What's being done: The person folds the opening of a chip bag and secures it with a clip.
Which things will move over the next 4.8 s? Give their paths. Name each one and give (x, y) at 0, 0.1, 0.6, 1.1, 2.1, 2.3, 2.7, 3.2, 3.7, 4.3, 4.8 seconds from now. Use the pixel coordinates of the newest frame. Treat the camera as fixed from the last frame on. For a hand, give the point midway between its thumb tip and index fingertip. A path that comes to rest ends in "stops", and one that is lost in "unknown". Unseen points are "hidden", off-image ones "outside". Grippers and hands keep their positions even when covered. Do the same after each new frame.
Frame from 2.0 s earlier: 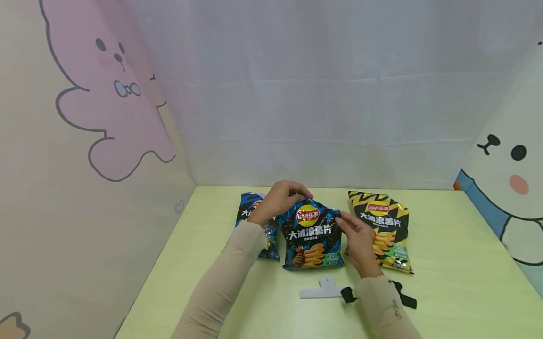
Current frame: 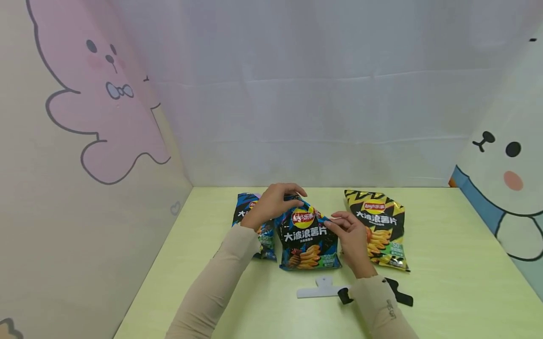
white bag clip: (324, 289) (324, 289) (324, 289) (324, 289) (324, 289) (324, 289) (324, 289) (324, 289) (324, 289) (323, 282) (323, 274)
right hand: (328, 218) (328, 218) (330, 221) (329, 221) (335, 237) (334, 245) (326, 257) (322, 273) (322, 281) (322, 278) (321, 267)

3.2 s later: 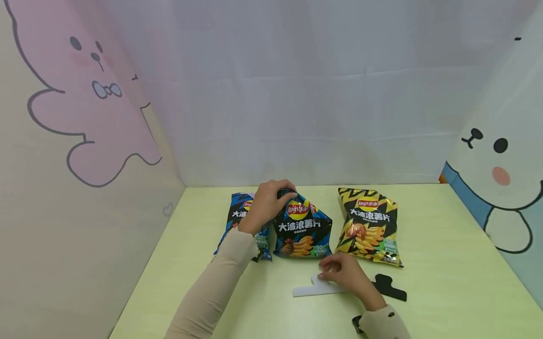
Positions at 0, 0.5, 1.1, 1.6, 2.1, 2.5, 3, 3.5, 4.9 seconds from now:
white bag clip: (321, 287) (320, 287) (318, 280) (319, 273) (317, 267) (318, 257) (320, 244) (322, 234) (319, 210)
right hand: (317, 272) (318, 279) (317, 277) (316, 265) (317, 262) (321, 257) (323, 240) (326, 230) (326, 209)

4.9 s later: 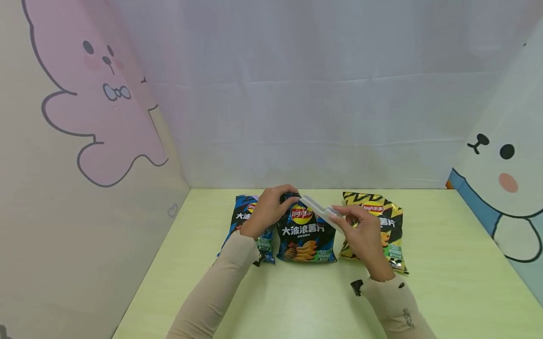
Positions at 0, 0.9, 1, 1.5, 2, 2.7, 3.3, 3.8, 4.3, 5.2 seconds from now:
left hand: (299, 197) (296, 196) (295, 195) (292, 194) (291, 195) (291, 193) (287, 190) (285, 215) (290, 227) (290, 228)
right hand: (330, 212) (326, 207) (326, 206) (325, 205) (325, 208) (324, 207) (324, 203) (324, 199) stops

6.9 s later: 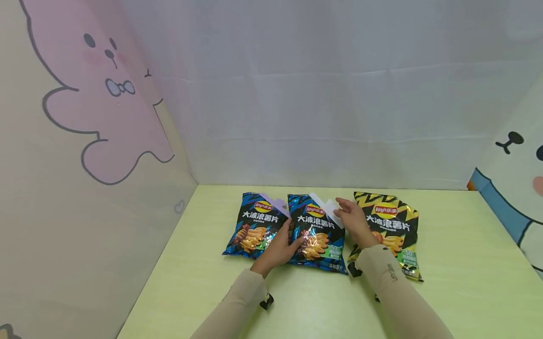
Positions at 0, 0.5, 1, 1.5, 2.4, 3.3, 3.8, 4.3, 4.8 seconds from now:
left hand: (295, 226) (297, 224) (303, 219) (319, 219) (348, 222) (357, 222) (362, 222) (364, 225) (369, 230)
right hand: (335, 205) (337, 204) (341, 202) (356, 201) (386, 206) (400, 211) (412, 216) (410, 223) (405, 226)

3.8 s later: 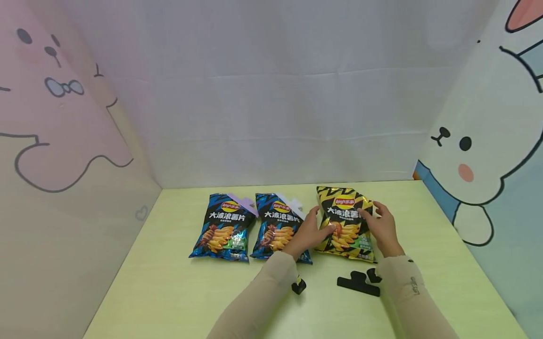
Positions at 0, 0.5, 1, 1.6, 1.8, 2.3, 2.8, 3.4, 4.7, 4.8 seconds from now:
yellow and black chip bag: (344, 222) (345, 222) (345, 221) (344, 222) (345, 222) (344, 217) (340, 212) (332, 209) (300, 232) (296, 234)
left hand: (325, 215) (326, 218) (331, 222) (329, 226) (329, 227) (327, 222) (322, 218) (311, 217) (278, 241) (274, 243)
right hand: (368, 207) (367, 213) (362, 216) (361, 213) (361, 213) (363, 208) (358, 201) (350, 198) (317, 226) (314, 228)

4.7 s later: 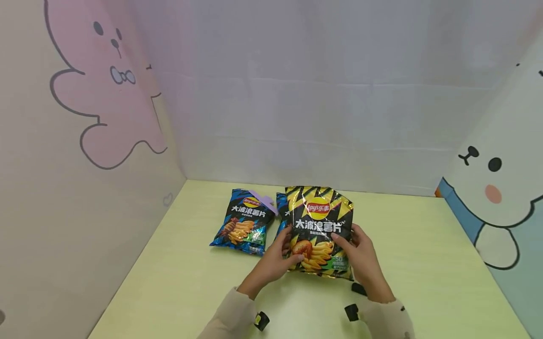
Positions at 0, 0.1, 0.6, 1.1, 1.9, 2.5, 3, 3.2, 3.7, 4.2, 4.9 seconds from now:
yellow and black chip bag: (320, 232) (316, 234) (304, 245) (301, 251) (299, 253) (300, 253) (299, 253) (299, 253) (299, 253) (299, 253) (297, 258)
left hand: (297, 239) (293, 241) (282, 254) (279, 258) (274, 202) (308, 215) (302, 213) (301, 214) (300, 216) (304, 214) (301, 223)
right hand: (337, 228) (333, 230) (321, 243) (320, 237) (326, 233) (327, 233) (327, 234) (328, 234) (329, 236) stops

